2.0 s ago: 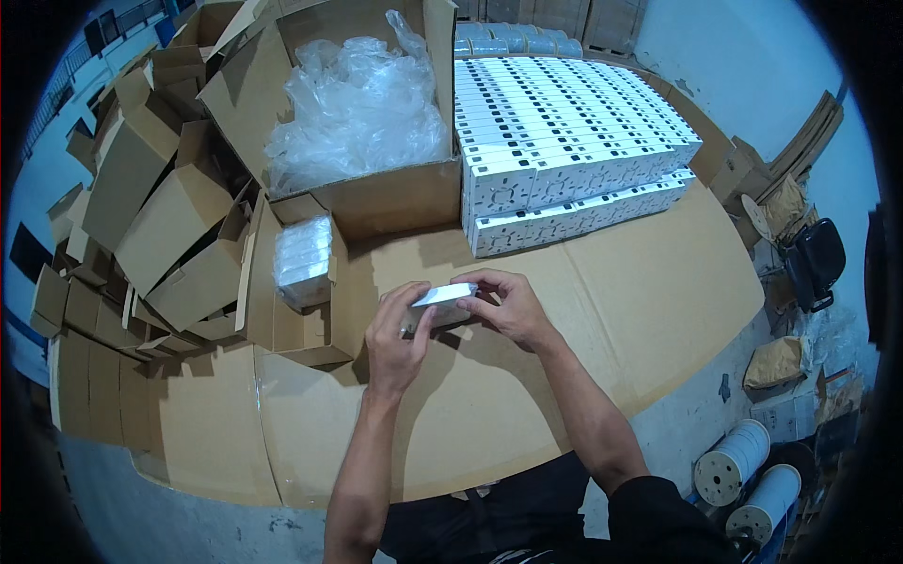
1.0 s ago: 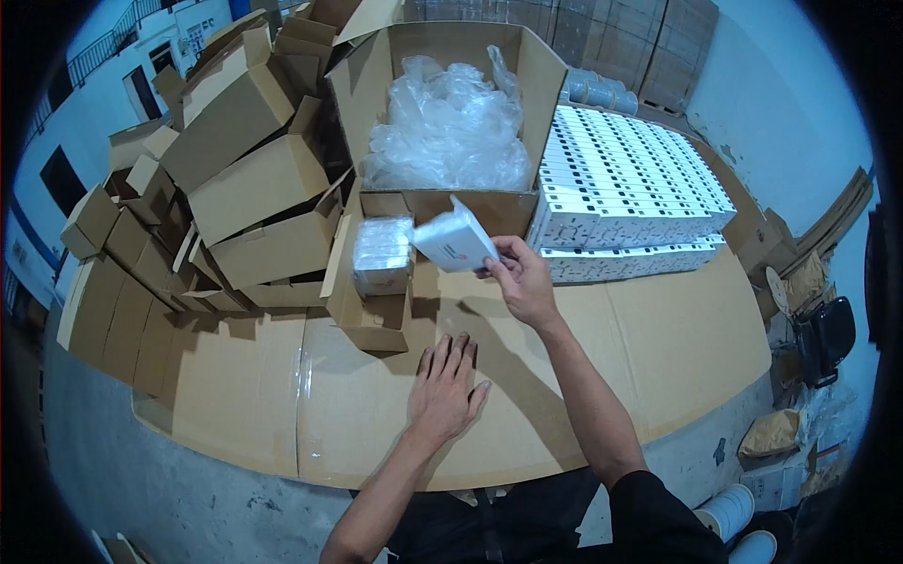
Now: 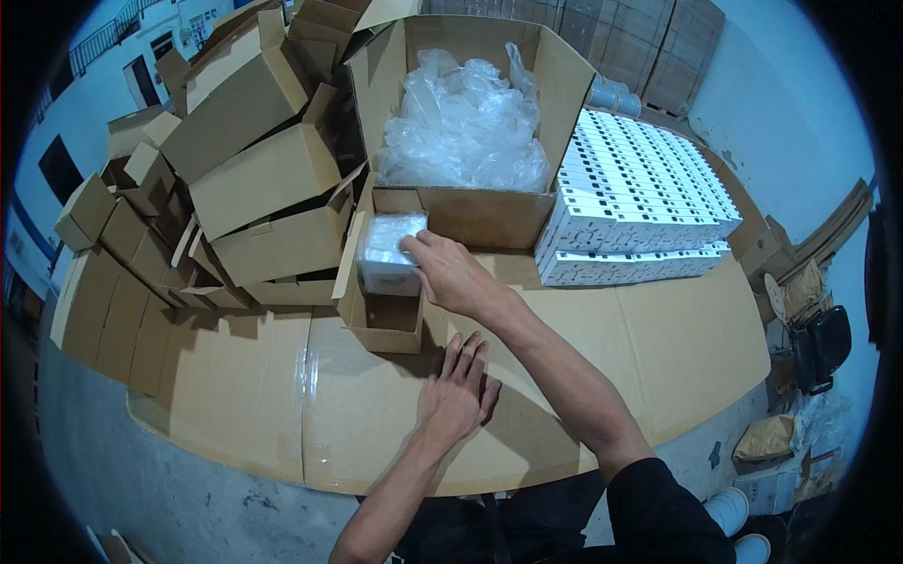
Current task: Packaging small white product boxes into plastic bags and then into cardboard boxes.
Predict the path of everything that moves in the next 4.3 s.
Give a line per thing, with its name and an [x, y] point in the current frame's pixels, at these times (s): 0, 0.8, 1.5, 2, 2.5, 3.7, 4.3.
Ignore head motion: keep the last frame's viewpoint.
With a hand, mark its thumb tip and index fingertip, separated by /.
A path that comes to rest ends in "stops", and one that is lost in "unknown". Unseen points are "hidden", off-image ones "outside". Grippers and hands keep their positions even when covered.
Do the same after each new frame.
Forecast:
small white product box: hidden hidden [744, 232] [731, 238] [742, 245] [529, 293] [525, 306]
left hand: [494, 384]/[481, 346] [487, 386]/[474, 346] [497, 348]/[487, 308] [496, 348]/[483, 307] [494, 351]/[478, 310] [481, 320]/[472, 292] [475, 329]/[469, 300]
right hand: [420, 271]/[413, 256] [440, 302]/[434, 253] [729, 249]/[738, 225] [722, 244]/[734, 224] [737, 251]/[742, 239] [521, 316]/[537, 295] [516, 331]/[529, 296]

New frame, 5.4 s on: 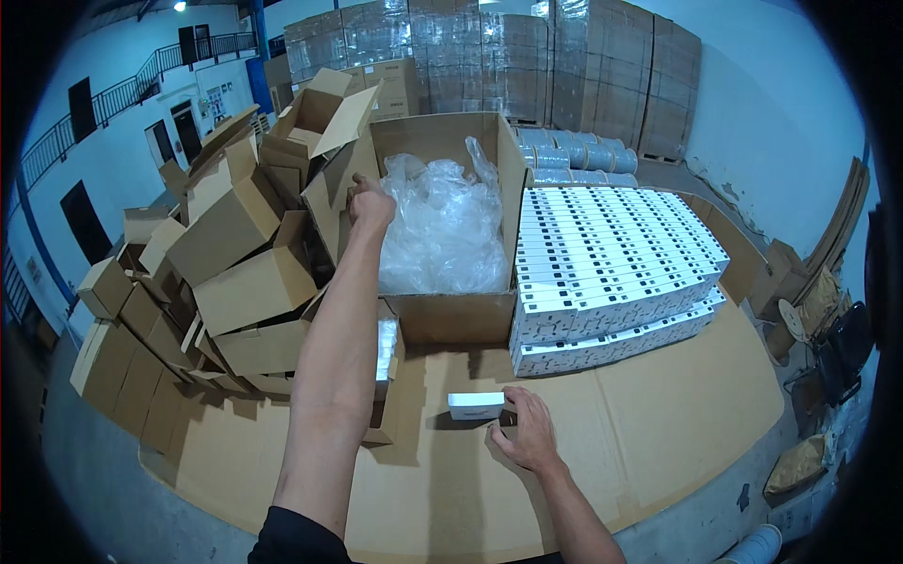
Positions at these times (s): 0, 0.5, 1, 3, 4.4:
clear plastic bag: hidden [390, 182] [450, 382] [486, 459] [472, 461]
left hand: [394, 194]/[353, 181] [390, 189]/[358, 169] [454, 389]/[442, 360] [438, 439]/[436, 424] [438, 431]/[445, 432]
right hand: [497, 428]/[510, 394] [494, 424]/[507, 392] [532, 408]/[535, 398] [519, 427]/[524, 428] [503, 428]/[495, 441]

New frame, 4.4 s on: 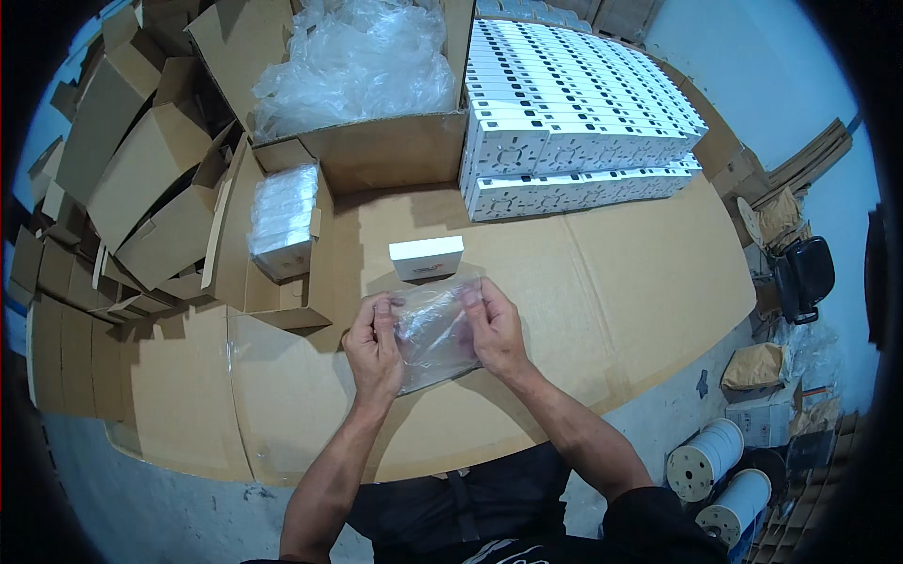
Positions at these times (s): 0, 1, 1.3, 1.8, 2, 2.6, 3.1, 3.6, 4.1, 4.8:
small white product box: [426, 258] [426, 258] [426, 258] [426, 258] [426, 258] [430, 251] [446, 207] [450, 241] [437, 272] [421, 294]
clear plastic bag: [435, 334] [440, 325] [434, 325] [437, 329] [434, 328] [431, 305] [434, 312] [432, 309] [432, 313] [419, 294]
left hand: [387, 300]/[396, 301] [441, 335]/[424, 301] [438, 327]/[419, 302] [453, 353]/[430, 309] [455, 359]/[433, 308] [442, 342]/[410, 289] [443, 344]/[415, 291] [439, 341]/[413, 296] [432, 323]/[416, 295] [397, 280]/[393, 269]
right hand: [468, 288]/[459, 305] [462, 288]/[460, 277] [459, 299]/[455, 294] [452, 331]/[444, 318] [456, 323]/[424, 309] [455, 268]/[446, 228] [474, 229]/[492, 216] [483, 240]/[497, 226] [463, 258]/[473, 242] [451, 263]/[440, 272]

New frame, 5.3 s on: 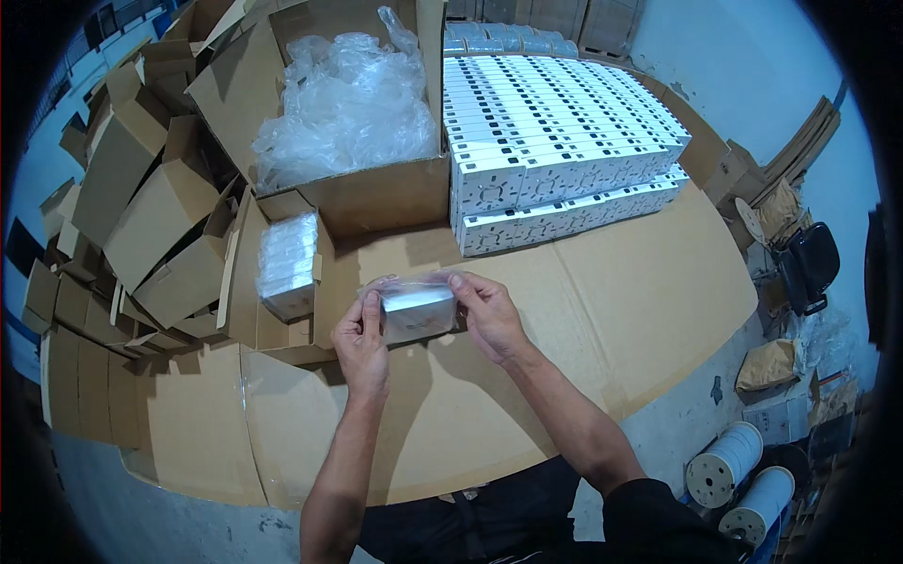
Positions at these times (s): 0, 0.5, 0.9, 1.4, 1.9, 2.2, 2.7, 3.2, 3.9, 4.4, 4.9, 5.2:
small white product box: [419, 313] [424, 306] [428, 315] [427, 314] [423, 314] [441, 309] [427, 312] [428, 309] [344, 247] [286, 293] [290, 307] [289, 307]
clear plastic bag: [418, 307] [418, 300] [422, 311] [423, 311] [423, 311] [440, 309] [426, 312] [428, 309] [340, 245] [284, 293] [290, 308] [289, 307]
left hand: [370, 293]/[388, 283] [393, 293]/[398, 277] [408, 307]/[410, 302] [396, 300]/[388, 311] [389, 297]/[380, 305] [423, 320]/[423, 306] [421, 319]/[404, 289] [420, 312]/[410, 290] [427, 391]/[396, 349] [428, 394]/[388, 351] stops
right hand: [447, 285]/[431, 275] [439, 308]/[434, 278] [449, 306]/[442, 292] [450, 289]/[451, 280] [446, 307]/[438, 290] [450, 305]/[443, 289] [449, 310]/[444, 293] [453, 305]/[445, 285] [392, 257]/[386, 238] [323, 281]/[313, 264] [317, 299]/[308, 284] [313, 311]/[305, 288]

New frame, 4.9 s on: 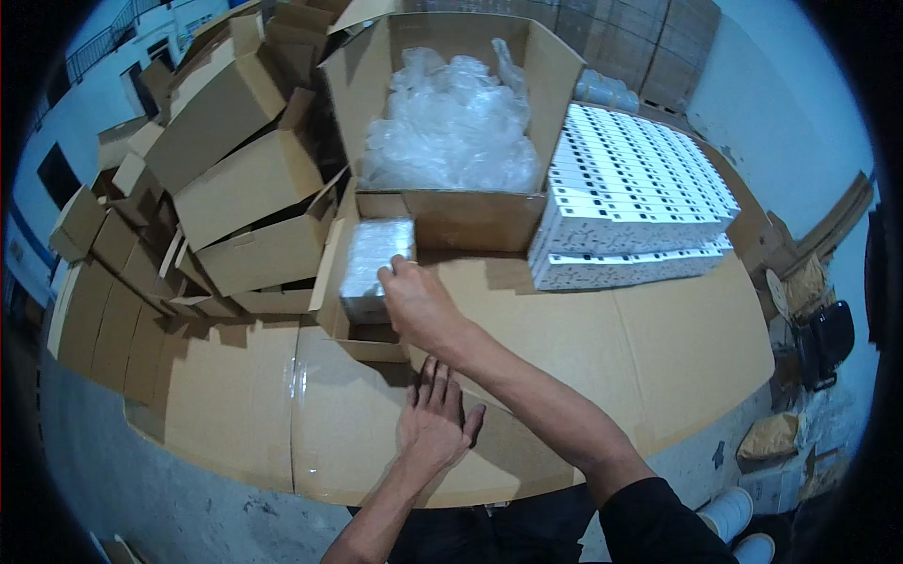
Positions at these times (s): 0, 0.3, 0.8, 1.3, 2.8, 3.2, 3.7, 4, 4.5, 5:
small white product box: hidden hidden hidden [728, 225] [629, 295] [521, 304] [503, 305] stops
left hand: [480, 410]/[453, 368] [476, 411]/[450, 367] [478, 378]/[460, 329] [487, 353]/[469, 311] [484, 334]/[477, 301] [460, 301]/[474, 298] [468, 317]/[461, 295] [466, 329]/[461, 301] [461, 325]/[449, 285] [469, 97]/[462, 91]
right hand: [396, 300]/[390, 284] [387, 311]/[383, 287] [618, 310]/[617, 303] [720, 238]/[721, 223] [631, 303]/[640, 287] [527, 315]/[530, 297] [514, 323]/[525, 288] [514, 328]/[521, 293] [529, 337]/[532, 300] [529, 343]/[529, 320]

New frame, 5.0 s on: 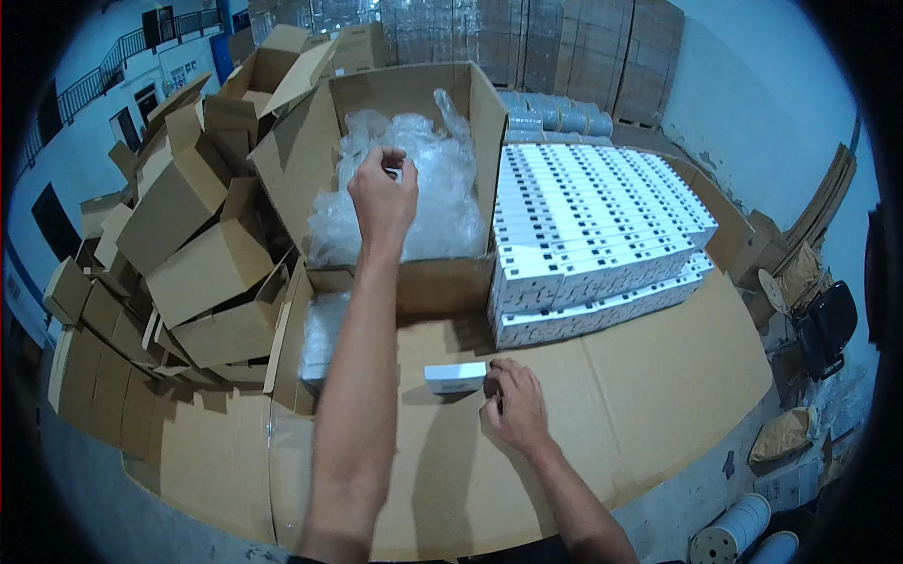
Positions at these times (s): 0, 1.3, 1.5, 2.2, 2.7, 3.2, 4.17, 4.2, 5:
clear plastic bag: hidden [466, 425] [467, 441] [449, 459] [445, 434] [469, 435] [451, 452] [449, 450] [453, 437]
left hand: [404, 161]/[398, 155] [408, 402]/[413, 399] [427, 426]/[429, 424] [427, 426]/[427, 427] [444, 444]/[418, 416] [429, 438]/[426, 421] [409, 423]/[421, 429] [406, 422]/[418, 428] [458, 454]/[444, 425]
right hand: [494, 401]/[493, 378] [531, 393]/[513, 390] [488, 438]/[486, 418] [475, 464]/[477, 455] [475, 426]/[473, 424] [504, 413]/[502, 419] [484, 415]/[480, 417] [482, 418]/[478, 422] [488, 408]/[490, 389]

